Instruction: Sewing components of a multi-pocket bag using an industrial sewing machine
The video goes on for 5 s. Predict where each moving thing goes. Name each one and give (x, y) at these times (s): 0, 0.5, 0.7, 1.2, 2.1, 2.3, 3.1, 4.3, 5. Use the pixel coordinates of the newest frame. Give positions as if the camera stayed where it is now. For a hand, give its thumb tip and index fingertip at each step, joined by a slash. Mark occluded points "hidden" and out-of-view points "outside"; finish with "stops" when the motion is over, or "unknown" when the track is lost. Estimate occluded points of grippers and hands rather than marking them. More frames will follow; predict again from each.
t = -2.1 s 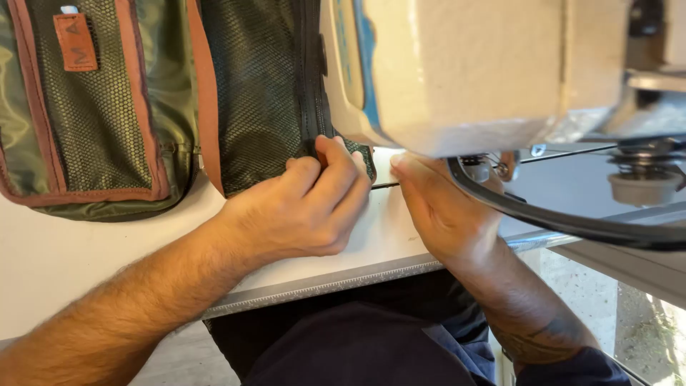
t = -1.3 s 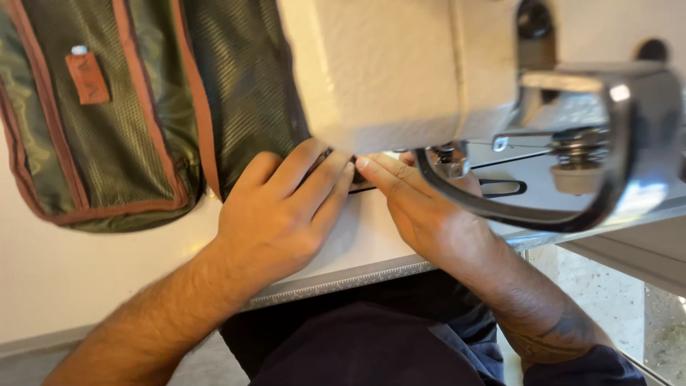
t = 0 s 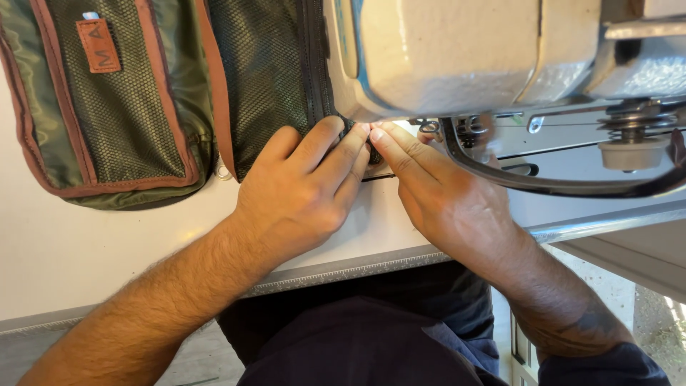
olive green mesh-pocket bag with brown trim: (195, 73) (198, 74) (199, 73) (199, 77) (213, 121) (207, 121) (203, 99) (209, 90) (203, 91)
left hand: (359, 153)/(363, 140) (359, 153)/(363, 142) (357, 155)/(363, 144) (356, 152)/(363, 144) (343, 153)/(344, 165) (350, 157)/(346, 155) (362, 143)/(361, 159) (366, 147)/(351, 158) (347, 144)/(352, 157)
right hand: (415, 158)/(377, 130) (411, 163)/(379, 134) (410, 161)/(380, 134) (413, 160)/(379, 135) (410, 157)/(387, 137) (410, 152)/(390, 137) (410, 134)/(388, 154) (394, 158)/(383, 153) (394, 152)/(376, 151)

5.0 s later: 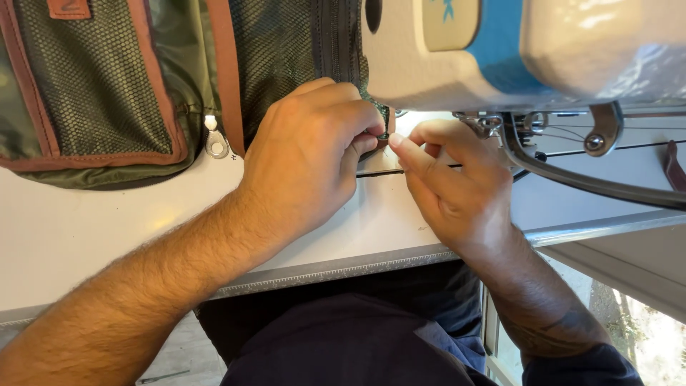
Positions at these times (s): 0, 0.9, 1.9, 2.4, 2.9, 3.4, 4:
olive green mesh-pocket bag with brown trim: (198, 56) (196, 24) (197, 25) stops
left hand: (358, 130)/(364, 144) (360, 139)/(391, 124) (353, 135)/(368, 143) (357, 135)/(378, 133) (346, 135)/(366, 142) (354, 134)/(374, 139) (348, 131)/(362, 141)
right hand: (409, 142)/(392, 139) (439, 146)/(411, 143) (443, 153)/(403, 128) (447, 156)/(404, 124) (450, 157)/(408, 127) (447, 161)/(410, 136) (448, 167)/(406, 144)

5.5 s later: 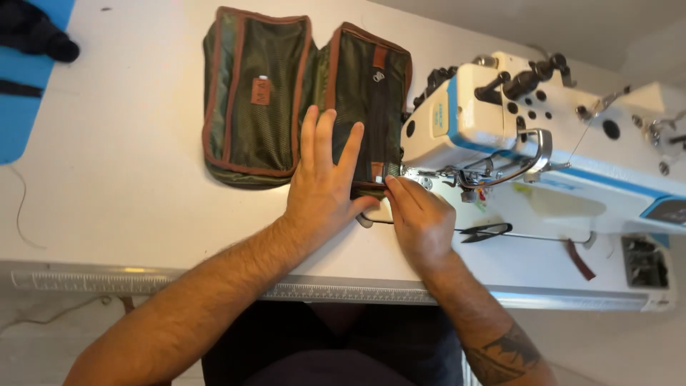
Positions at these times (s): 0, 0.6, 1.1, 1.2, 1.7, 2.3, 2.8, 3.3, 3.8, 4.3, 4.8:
olive green mesh-pocket bag with brown trim: (311, 102) (324, 94) (350, 79) (349, 82) (364, 81) (367, 85) (369, 83) (352, 102) (345, 106) (311, 116) (310, 121)
left hand: (368, 204)/(359, 126) (376, 192)/(369, 111) (408, 179)/(391, 142) (415, 175)/(389, 141) (397, 155)/(395, 159) (397, 170)/(393, 175) (400, 170)/(390, 178) (407, 197)/(400, 199) (405, 190)/(396, 196) (396, 199)/(387, 204) (394, 198)/(384, 203)
right hand: (387, 186)/(387, 178) (395, 181)/(392, 181) (406, 178)/(401, 175) (408, 180)/(404, 176) (423, 178)/(411, 175) (437, 185)/(437, 186) (428, 193)/(426, 190) (435, 198)/(430, 191) (442, 184)/(423, 175) (420, 179)/(407, 174) (413, 198)/(413, 198)

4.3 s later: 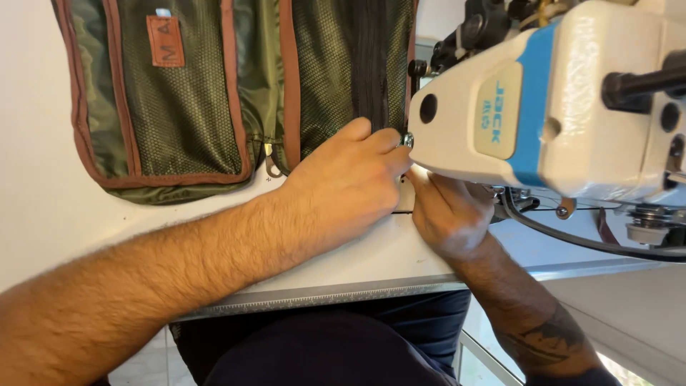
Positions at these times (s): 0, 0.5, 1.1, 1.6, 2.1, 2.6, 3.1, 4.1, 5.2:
olive green mesh-pocket bag with brown trim: (255, 66) (257, 72) (268, 63) (295, 60) (280, 72) (288, 101) (306, 108) (285, 91) (276, 107)
left hand: (391, 188)/(379, 195) (390, 185)/(375, 192) (374, 170)/(387, 178) (367, 162)/(374, 181) (388, 170)/(393, 177) (399, 168)/(405, 168) (393, 165)/(409, 172) (379, 161)/(382, 180) (377, 158)/(376, 176)
right hand: (428, 167)/(408, 155) (417, 195)/(416, 195) (425, 197)/(407, 179) (452, 194)/(424, 182) (436, 203)/(413, 182) (442, 210)/(424, 200) (384, 236)/(396, 195) (416, 213)/(412, 181) (419, 204)/(409, 175)

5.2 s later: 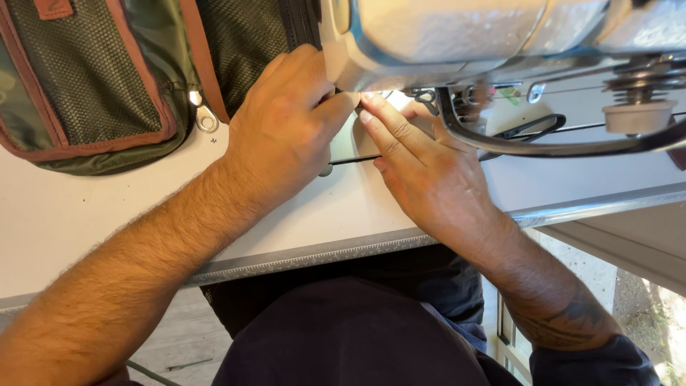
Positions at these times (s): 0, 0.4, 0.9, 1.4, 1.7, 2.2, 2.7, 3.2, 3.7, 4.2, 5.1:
olive green mesh-pocket bag with brown trim: (166, 48) (167, 42) (169, 39) (167, 43) (165, 45) (154, 45) (154, 40) (139, 8) (135, 23) (118, 35) (145, 34)
left hand: (320, 95)/(317, 117) (315, 87)/(327, 101) (324, 83)/(335, 88) (312, 86)/(313, 110) (325, 83)/(344, 74) (318, 82)/(338, 78) (336, 82)/(305, 95) (307, 101)/(307, 97) (346, 86)/(320, 104) (344, 83)/(315, 115) (306, 111)/(316, 109)
right hand: (389, 146)/(365, 110) (398, 139)/(376, 116) (394, 146)/(368, 117) (393, 151)/(364, 116) (389, 149)/(366, 112) (387, 143)/(365, 111) (389, 146)/(363, 117) (355, 174)/(343, 145) (293, 172)/(305, 160) (276, 192)/(289, 162) (352, 168)/(358, 108)

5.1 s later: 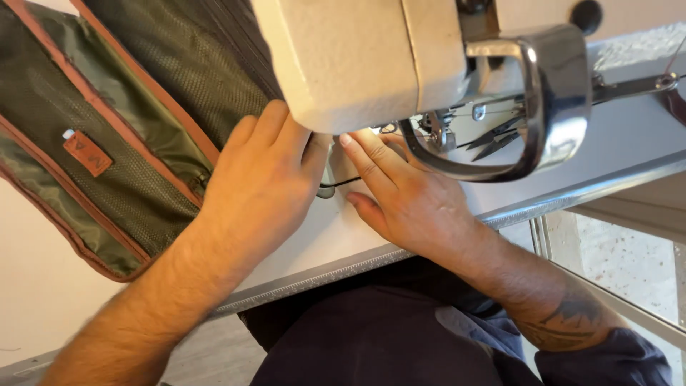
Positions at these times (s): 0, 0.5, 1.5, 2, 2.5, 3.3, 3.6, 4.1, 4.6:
olive green mesh-pocket bag with brown trim: (155, 113) (159, 101) (159, 91) (166, 96) (160, 102) (159, 120) (148, 131) (195, 216) (218, 234)
left hand: (300, 147)/(308, 145) (311, 153)/(315, 135) (298, 137)/(300, 158) (305, 133)/(314, 133) (306, 141)/(318, 125) (301, 143)/(319, 120) (322, 145)/(319, 116) (339, 158)/(345, 163) (345, 173)/(335, 128)
right hand: (352, 189)/(346, 136) (353, 184)/(349, 137) (355, 187)/(351, 142) (352, 183)/(355, 139) (351, 189)/(351, 138) (355, 178)/(355, 134) (361, 172)/(358, 141) (384, 160)/(353, 129) (391, 157)/(355, 129)

